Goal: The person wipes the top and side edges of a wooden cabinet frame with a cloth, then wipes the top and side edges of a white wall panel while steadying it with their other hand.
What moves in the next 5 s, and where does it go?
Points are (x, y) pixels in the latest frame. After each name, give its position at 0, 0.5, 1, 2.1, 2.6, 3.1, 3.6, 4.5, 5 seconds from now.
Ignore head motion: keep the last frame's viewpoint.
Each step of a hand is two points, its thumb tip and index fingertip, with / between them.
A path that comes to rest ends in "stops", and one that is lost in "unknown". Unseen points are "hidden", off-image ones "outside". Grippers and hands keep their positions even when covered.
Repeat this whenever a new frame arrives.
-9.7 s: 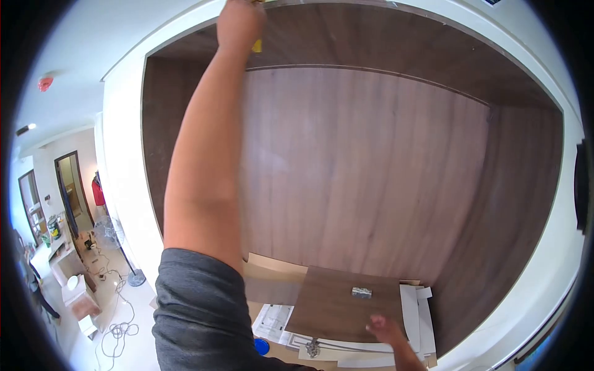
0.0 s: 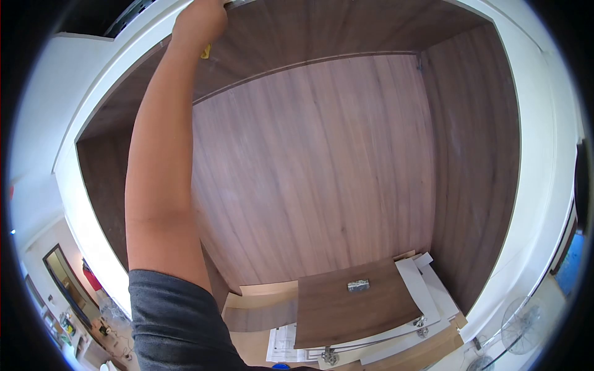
yellow cloth: hidden hidden (212, 56) (270, 46) (282, 36) (251, 42) (271, 41) (267, 33) (278, 16)

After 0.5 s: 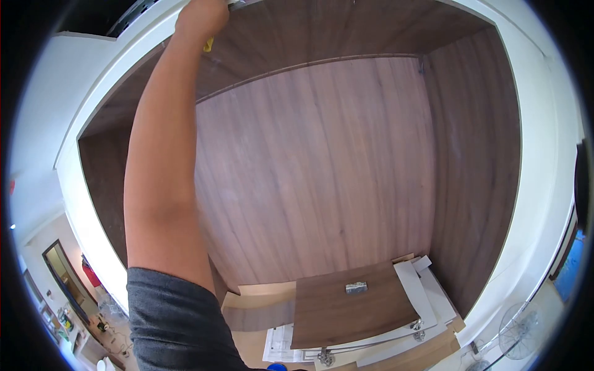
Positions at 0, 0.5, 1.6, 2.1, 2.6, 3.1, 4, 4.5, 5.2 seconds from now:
yellow cloth: hidden (213, 58) (270, 49) (283, 38) (252, 44) (271, 43) (268, 35) (279, 18) (275, 12)

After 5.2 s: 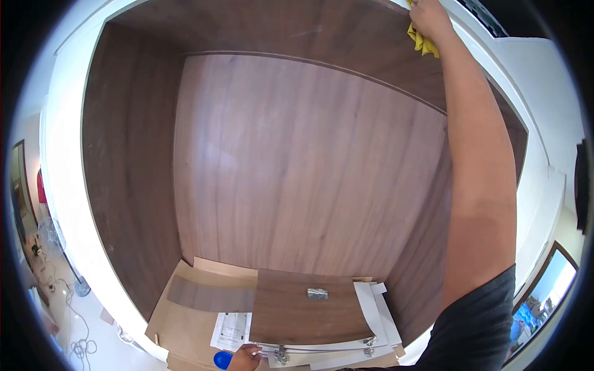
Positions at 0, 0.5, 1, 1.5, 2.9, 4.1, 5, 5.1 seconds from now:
left hand: (262, 354)/(262, 349) (261, 357)/(262, 352) (262, 353)/(261, 347) (262, 352)/(264, 347) (262, 359)/(261, 355) (255, 365)/(252, 361) stops

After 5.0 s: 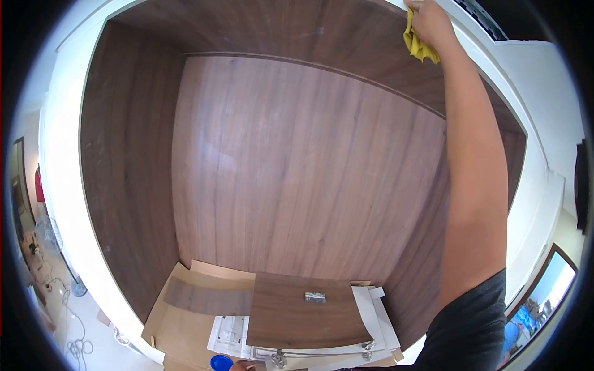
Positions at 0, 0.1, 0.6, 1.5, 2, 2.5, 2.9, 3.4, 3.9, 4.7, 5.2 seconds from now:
yellow cloth: (418, 44) (418, 44) (411, 63) (354, 24) (356, 28) (361, 23) (363, 27) (358, 31) (364, 21) (356, 22) (377, 41)
left hand: (255, 369)/(252, 364) (256, 370)/(253, 365) (254, 365)/(254, 360) outside outside outside (393, 0)/outside (392, 2)/outside outside outside (410, 12)/(407, 9)
right hand: (422, 14)/(410, 6) (422, 15)/(411, 7) (416, 39)/(409, 29) (363, 288)/(362, 278) (345, 355)/(343, 352) (335, 353)/(334, 351) (332, 353)/(331, 350) (331, 353)/(330, 350) (336, 353)/(334, 350) (333, 354)/(331, 351) (337, 360)/(336, 358)

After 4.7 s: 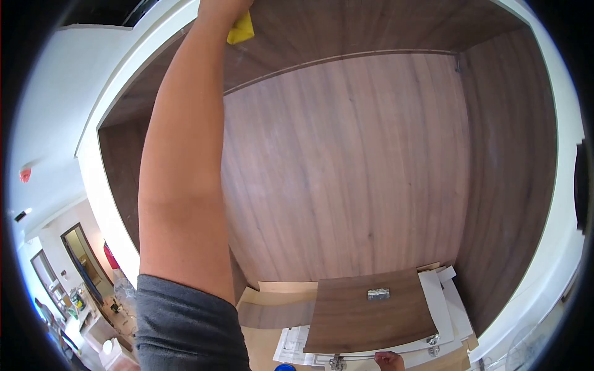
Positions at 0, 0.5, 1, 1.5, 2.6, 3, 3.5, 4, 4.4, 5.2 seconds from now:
yellow cloth: (241, 29) (261, 32) (347, 16) outside (426, 174) outside outside outside outside outside
left hand: outside outside outside outside (406, 190)/(406, 162) (275, 297)/(278, 289) (266, 334)/(270, 329) (278, 340)/(281, 333) (284, 345)/(286, 339) (284, 358)/(287, 352)
right hand: (378, 358)/(377, 354) (383, 364)/(384, 361) (393, 363)/(394, 359) outside (437, 158)/(438, 141) outside outside outside outside outside

